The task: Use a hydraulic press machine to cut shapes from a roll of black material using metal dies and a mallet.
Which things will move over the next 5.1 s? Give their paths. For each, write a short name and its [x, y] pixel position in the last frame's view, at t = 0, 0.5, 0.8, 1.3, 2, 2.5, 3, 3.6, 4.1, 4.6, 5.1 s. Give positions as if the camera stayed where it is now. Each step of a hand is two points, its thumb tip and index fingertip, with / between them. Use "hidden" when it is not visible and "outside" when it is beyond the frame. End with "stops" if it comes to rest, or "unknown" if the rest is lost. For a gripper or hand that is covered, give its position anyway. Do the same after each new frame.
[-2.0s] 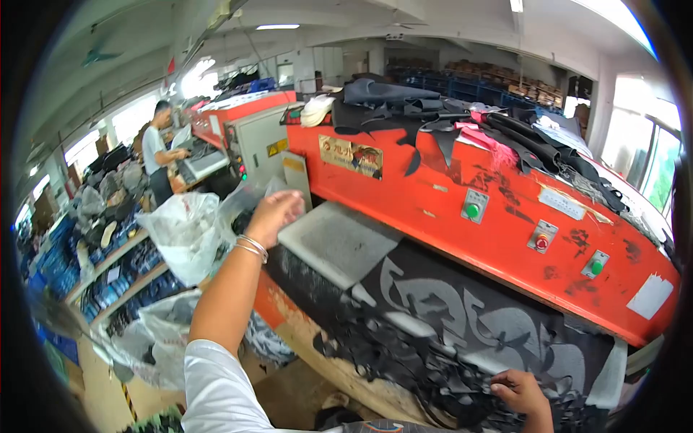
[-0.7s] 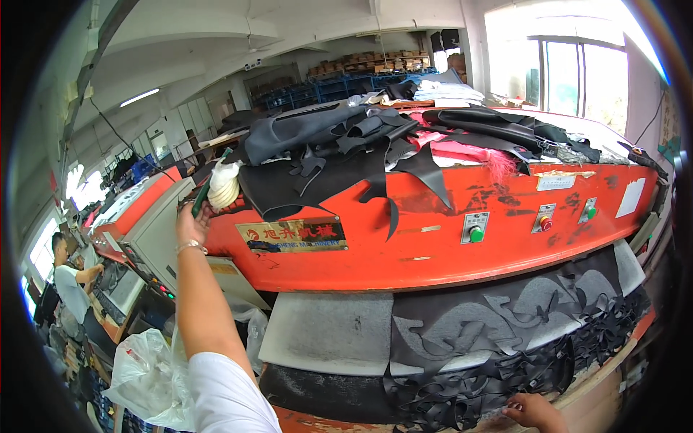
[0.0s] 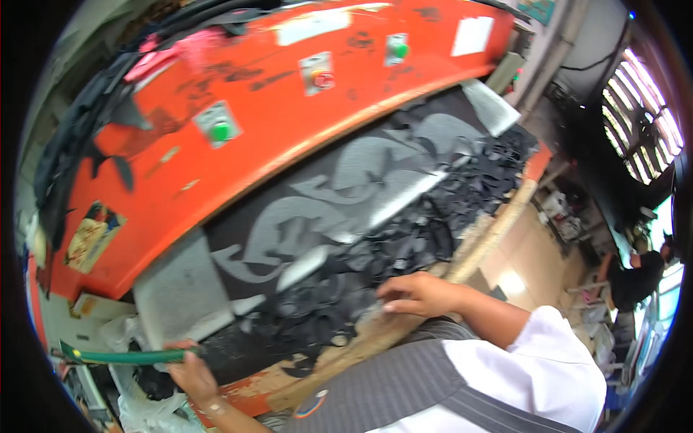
green and yellow hammer: [117, 357] [481, 183] [487, 184] [469, 226] [455, 236] [459, 235] [484, 233] [466, 251] [499, 166] [492, 49] [487, 33]
large curved metal cutting die: [336, 306] [336, 306] [432, 250] [431, 255] [430, 242] [430, 243] [426, 252] stops
left hand: [190, 352]/[173, 338] [495, 288]/[485, 276] [473, 274]/[448, 258] [463, 283]/[443, 262] [428, 294]/[427, 255] [425, 298]/[426, 255] [400, 311]/[381, 264] [406, 300]/[405, 264] [403, 302]/[404, 274] [422, 305]/[413, 276] [459, 287]/[434, 273]
right hand: [388, 309]/[380, 296] [481, 230]/[466, 232] [510, 232]/[505, 219] [499, 265]/[499, 246] [474, 286]/[481, 268] [475, 285]/[483, 269] [498, 288]/[505, 275] [488, 300]/[493, 283] [514, 220]/[511, 207] [515, 88]/[508, 77] outside

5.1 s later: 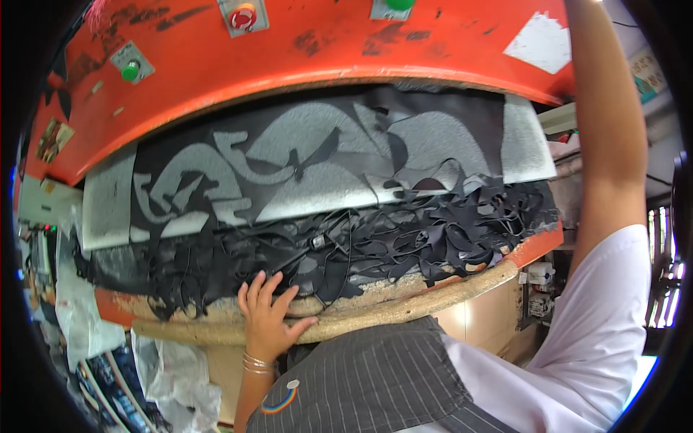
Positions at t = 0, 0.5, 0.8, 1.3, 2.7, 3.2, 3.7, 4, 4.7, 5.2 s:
large curved metal cutting die: [319, 258] [327, 262] [314, 273] [309, 264] [308, 280] stops
white foam piece: hidden hidden hidden hidden outside [344, 245] [353, 265] [317, 283] [575, 23] hidden
left hand: [316, 322]/[293, 291] [319, 326]/[297, 294] [316, 330]/[295, 301] [312, 326]/[293, 297] [283, 312]/[260, 302] [352, 315]/[325, 316] [346, 325]/[331, 332] [339, 318]/[327, 325] [331, 318]/[323, 318] [341, 326]/[332, 327]
right hand: outside [475, 23]/outside [457, 80]/[451, 56] outside outside [378, 232]/[375, 231] [390, 254]/[386, 254] [343, 261]/[350, 266] [602, 67]/[590, 57] outside

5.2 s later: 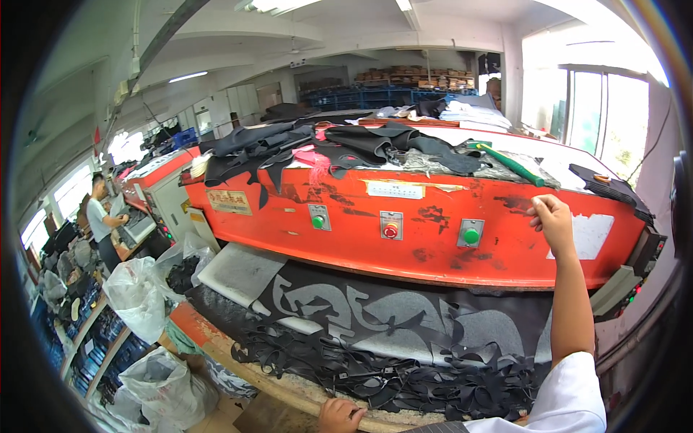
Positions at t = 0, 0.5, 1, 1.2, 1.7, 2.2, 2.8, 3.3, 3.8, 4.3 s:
large curved metal cutting die: [376, 383] [376, 383] [376, 383] [376, 383] [367, 361] [381, 355] [568, 329] [551, 337] [529, 311] [509, 302]
left hand: [364, 411]/[357, 408] [273, 303]/[270, 301] [281, 147]/[282, 146] [289, 145]/[287, 146] [313, 291]/[318, 277] [307, 339]/[295, 323] [495, 317]/[496, 304] [510, 321]/[509, 301] [507, 320]/[497, 299] [492, 308]/[484, 283]
right hand: [536, 200]/[531, 203] [468, 289]/[470, 286] [391, 384]/[403, 380] [400, 402]/[412, 403] [375, 379]/[385, 362] [404, 392]/[405, 370] [586, 313]/[584, 314] [564, 351]/[568, 328] [544, 330]/[547, 311] [533, 315]/[538, 286]

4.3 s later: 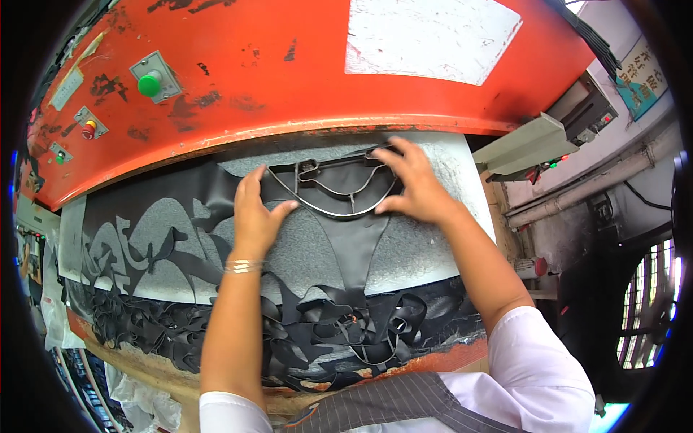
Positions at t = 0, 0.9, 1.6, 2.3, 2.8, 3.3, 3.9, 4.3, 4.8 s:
large curved metal cutting die: [334, 184] [345, 183] hidden hidden [354, 198] [347, 172] [568, 214] [232, 394] [155, 395]
curved black cut piece: hidden hidden hidden hidden hidden hidden hidden [255, 401] outside
left hand: [295, 205]/[265, 168] [303, 208]/[264, 157] [91, 203]/[79, 204] [212, 389]/[210, 381] [255, 391]/[248, 390] [268, 208]/[257, 181] [329, 255]/[316, 224] outside/[290, 403] outside
right hand: [382, 208]/[380, 156] [397, 198]/[404, 164] [242, 251]/[259, 197] [274, 414]/[272, 387] [316, 408]/[304, 388] [349, 219]/[351, 209] [561, 275]/[556, 259] outside/[307, 423] [191, 419]/[182, 417]

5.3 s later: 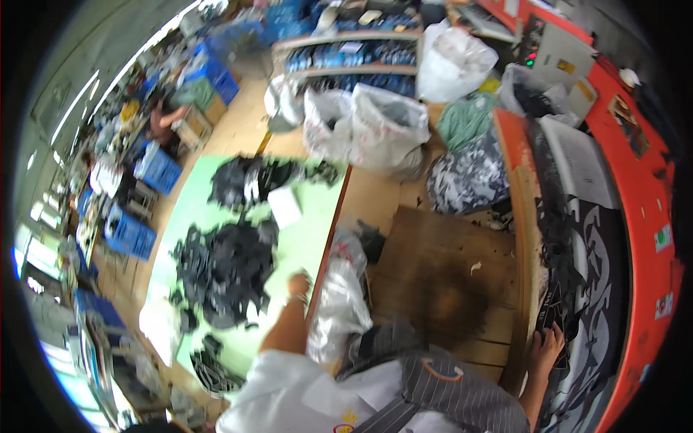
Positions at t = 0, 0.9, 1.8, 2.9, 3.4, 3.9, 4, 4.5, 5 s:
large curved metal cutting die: [554, 309] [578, 304] [557, 337] [569, 310] [571, 312] [569, 309] stops
left hand: [306, 274]/[304, 275] [551, 328]/[566, 319] [538, 363]/[539, 355] [551, 325]/[556, 318] [558, 329]/[560, 321] [559, 328]/[560, 321] [559, 327]/[560, 320] [592, 275]/[600, 260] [638, 240]/[640, 228]
right hand: [539, 337]/[547, 332] [517, 424]/[522, 425] unknown

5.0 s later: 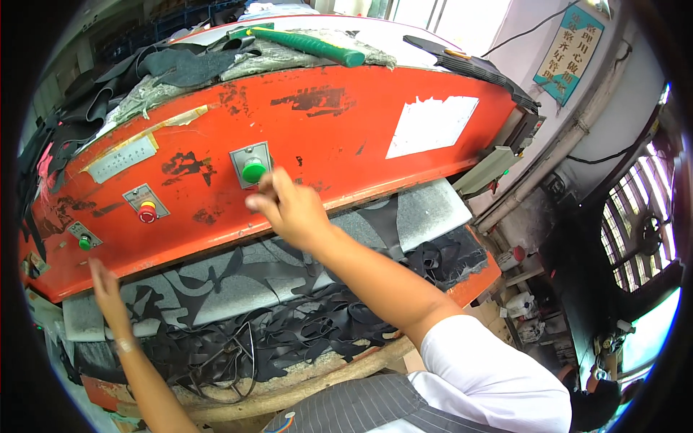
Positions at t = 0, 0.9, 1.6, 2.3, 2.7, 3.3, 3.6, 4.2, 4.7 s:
small oval metal cutting die: [373, 188] [365, 187] [363, 178] [360, 184] [360, 184] [360, 184] [360, 184] [376, 177] [270, 275]
left hand: [110, 276]/[100, 266] [317, 383]/[309, 383] [316, 387]/[308, 381] [87, 230]/[70, 230] [122, 262]/[97, 246] [308, 385]/[303, 381] [323, 386]/[319, 380] [255, 287]/[254, 275] [260, 287]/[253, 274]
right hand: [247, 206]/[262, 188] [371, 197]/[375, 180] [366, 190]/[363, 173] [230, 176]/[243, 147] [251, 191]/[262, 174] [301, 284]/[304, 272] [332, 235]/[336, 227] [382, 178]/[388, 172] [281, 288]/[276, 265]

